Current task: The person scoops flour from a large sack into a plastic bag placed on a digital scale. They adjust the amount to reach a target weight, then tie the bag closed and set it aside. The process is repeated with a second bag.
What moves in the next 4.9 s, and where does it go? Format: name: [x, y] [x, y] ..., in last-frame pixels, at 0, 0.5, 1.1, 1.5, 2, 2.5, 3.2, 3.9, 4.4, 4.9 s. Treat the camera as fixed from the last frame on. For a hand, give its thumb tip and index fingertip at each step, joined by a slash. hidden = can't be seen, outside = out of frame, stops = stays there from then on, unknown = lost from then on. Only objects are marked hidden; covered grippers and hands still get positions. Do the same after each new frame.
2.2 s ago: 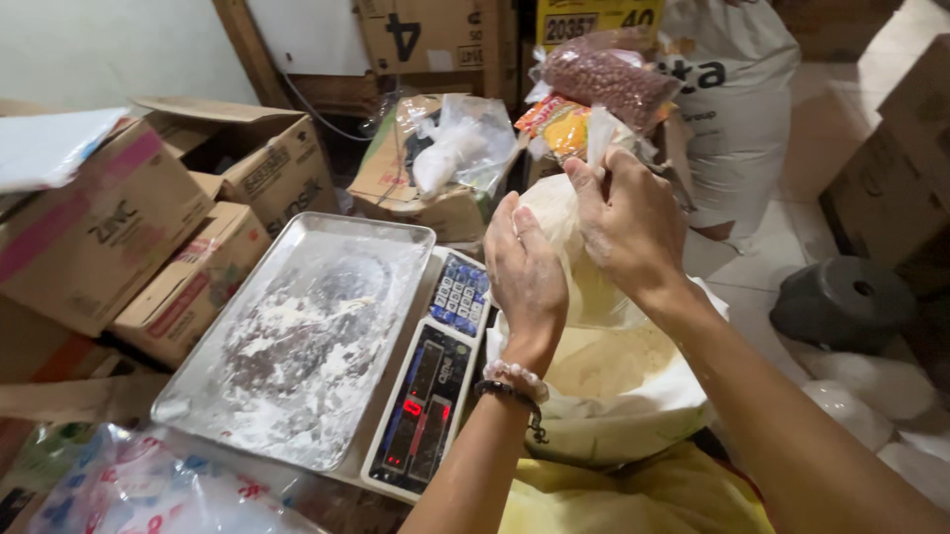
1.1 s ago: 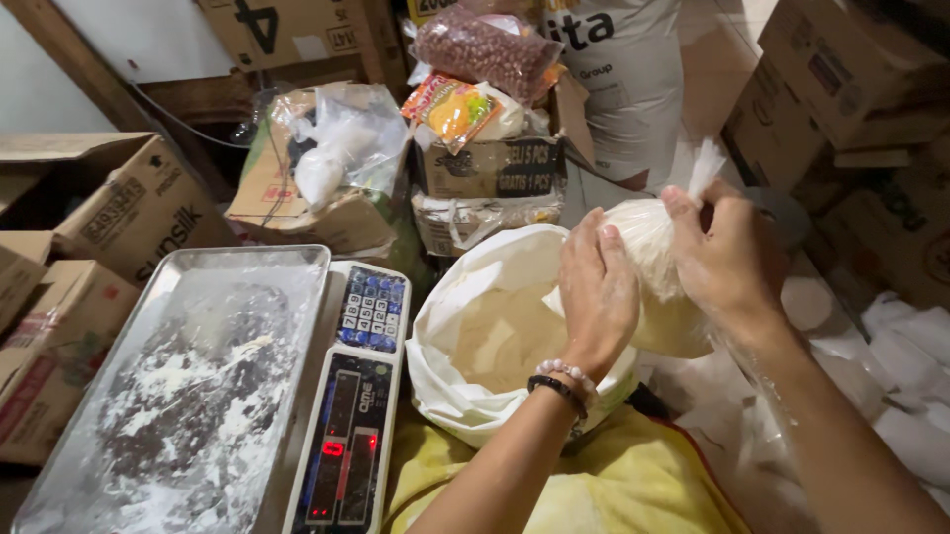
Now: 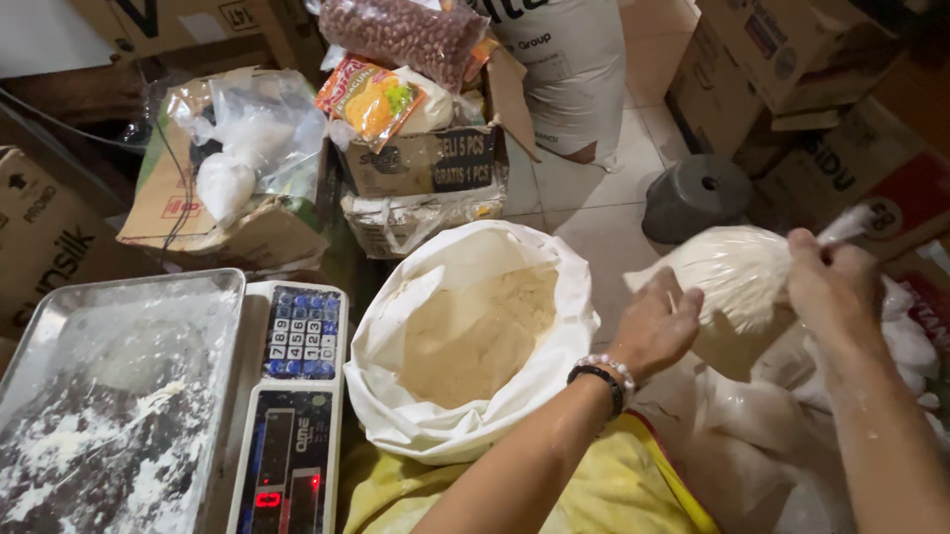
tied plastic bag of flour: [735, 294] [824, 307] [719, 355] hidden hidden hidden hidden hidden hidden hidden
left hand: [697, 289]/[663, 268] [703, 311]/[681, 295] [629, 266]/[622, 259] [471, 275]/[474, 265] [310, 343]/[327, 322] [178, 444]/[212, 406] outside outside outside outside
right hand: [801, 237]/[799, 265] [887, 244]/[891, 256] [834, 125]/[838, 125] [503, 200]/[501, 206] [318, 358]/[319, 349] [196, 460]/[194, 443] outside outside outside outside

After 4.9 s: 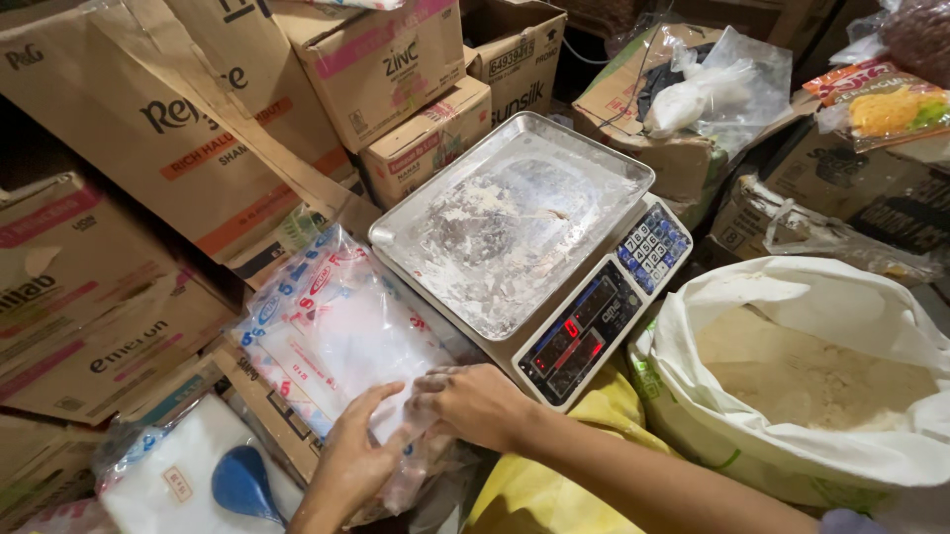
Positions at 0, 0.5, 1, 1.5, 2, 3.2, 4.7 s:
clear plastic bag: [371, 360] [378, 357] [373, 356] [378, 352] [371, 355] [378, 340] [465, 284]
left hand: [404, 432]/[400, 383] [397, 414]/[392, 404] [412, 411]/[399, 405] [401, 409]/[401, 391] [407, 402]/[402, 391] [458, 443]/[430, 391] [455, 429]/[413, 357]
right hand: [433, 433]/[416, 407] [447, 408]/[416, 398] [438, 398]/[438, 395] [428, 389]/[428, 377] [431, 396]/[433, 389] [405, 391]/[420, 381] [545, 147]/[535, 161]

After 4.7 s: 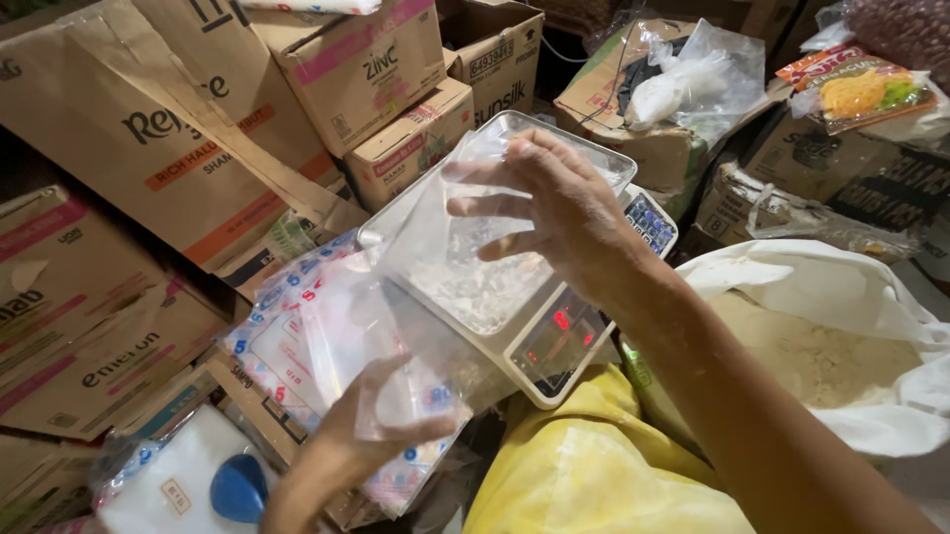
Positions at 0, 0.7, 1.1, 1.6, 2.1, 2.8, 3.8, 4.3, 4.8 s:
clear plastic bag: [445, 282] [538, 218] [560, 247] [551, 243] [566, 221] [559, 255] [600, 278] [603, 296] [578, 296]
left hand: [444, 427]/[401, 359] [408, 354]/[431, 291] [554, 192]/[523, 132] [498, 189]/[503, 177] [457, 232]/[477, 234] [421, 218]/[445, 233] [429, 315]/[462, 313] [469, 328]/[483, 318] [466, 308]/[476, 305]
right hand: [514, 142]/[506, 157] [577, 60]/[569, 78] [530, 140]/[530, 156] [652, 231]/[649, 221] [728, 115]/[713, 135] [760, 187]/[737, 183] [780, 144]/[756, 147] [780, 165]/[759, 171] [717, 219]/[710, 226]

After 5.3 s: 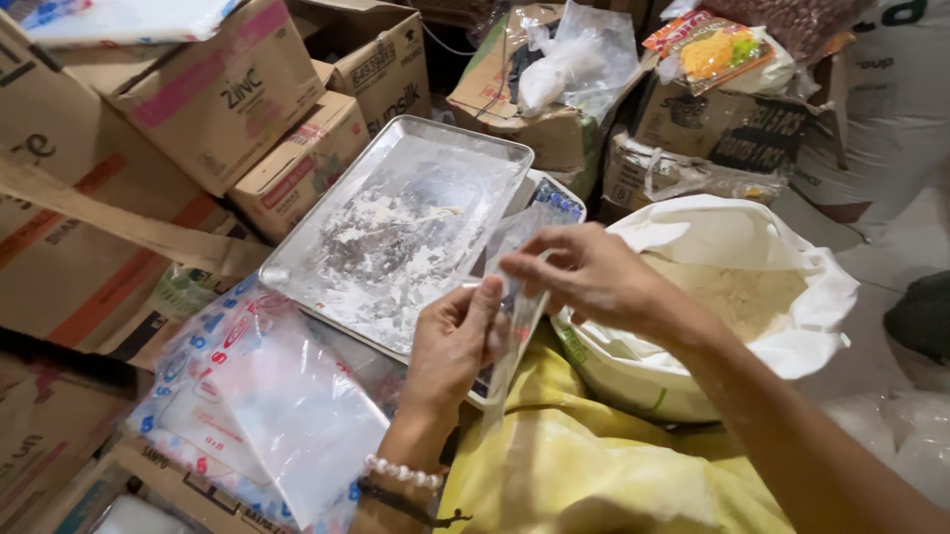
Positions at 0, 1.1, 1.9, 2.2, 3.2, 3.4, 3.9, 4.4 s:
clear plastic bag: [517, 304] [516, 263] [544, 281] [567, 286] [567, 280] [560, 279] [558, 285] [578, 297]
left hand: [497, 286]/[515, 308] [529, 266]/[530, 284] [560, 250]/[534, 286] [530, 254]/[513, 276] [513, 244]/[552, 275] [524, 259]/[564, 300] [484, 253]/[507, 250] [490, 257]/[527, 262]
right hand: [518, 263]/[520, 269] [530, 283]/[523, 262] [593, 223]/[582, 234] [592, 197]/[586, 216] [617, 238]/[604, 235] [625, 241]/[613, 235] [607, 264]/[619, 285] [643, 225]/[642, 227]

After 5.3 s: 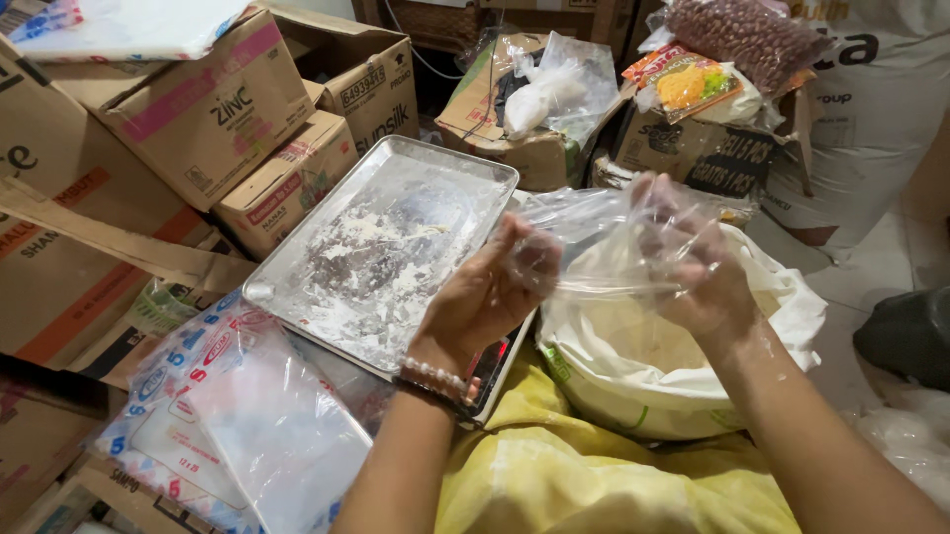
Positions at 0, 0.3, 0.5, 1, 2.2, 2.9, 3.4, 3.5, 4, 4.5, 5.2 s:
clear plastic bag: [609, 249] [589, 273] [593, 276] [595, 287] [602, 271] [620, 300] [629, 311] [630, 308] [625, 295] [633, 307] [633, 310]
left hand: [503, 224]/[523, 236] [505, 233]/[531, 210] [503, 227]/[544, 205] [516, 233]/[538, 257] [572, 288]/[598, 239] [575, 308]/[613, 294] [584, 311]/[602, 266] [586, 310]/[599, 266] [574, 297]/[575, 254] [582, 309]/[584, 265] [587, 312]/[593, 273]
right hand: [672, 197]/[646, 193] [634, 232]/[615, 235] [660, 225]/[611, 238] [659, 211]/[597, 247] [599, 290]/[614, 260] [647, 367]/[644, 275] [632, 372]/[624, 254] [628, 364]/[618, 255] [690, 326]/[705, 303] [658, 370]/[671, 337] [646, 349]/[664, 347]

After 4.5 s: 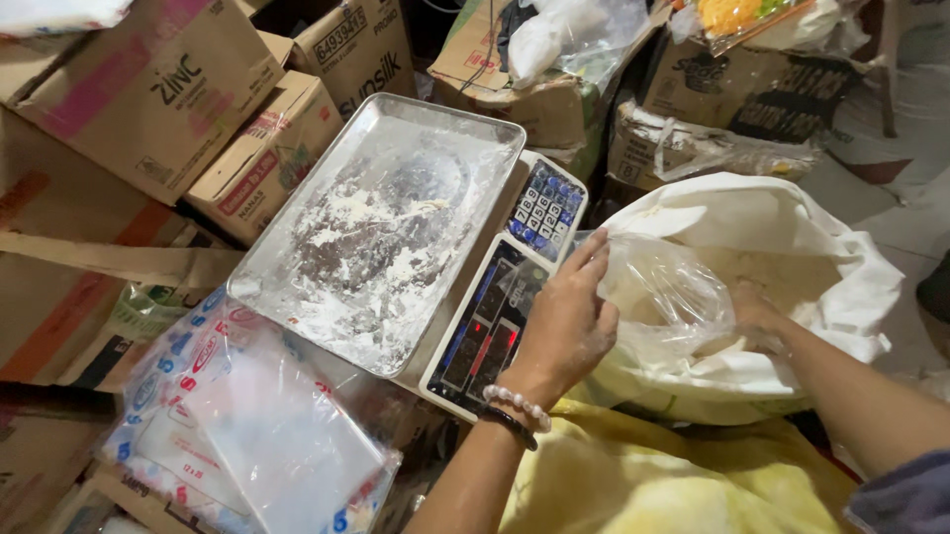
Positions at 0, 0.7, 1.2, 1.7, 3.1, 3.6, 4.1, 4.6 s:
clear plastic bag: [665, 300] [665, 299] [671, 288] [675, 291] [676, 289] [685, 294] [690, 290] [699, 297]
left hand: [602, 303]/[604, 247] [609, 303]/[616, 252] [616, 298]/[623, 248] [620, 300]/[627, 251] [629, 298]/[636, 249] [638, 294]/[641, 246] [639, 275]/[657, 257] [648, 260]/[655, 220]
right hand: [690, 341]/[706, 301] [677, 317]/[697, 312] [718, 268]/[723, 245] [743, 290]/[717, 255] [702, 305]/[723, 303] [690, 292]/[707, 323] [722, 266]/[716, 284] [764, 260]/[755, 273]

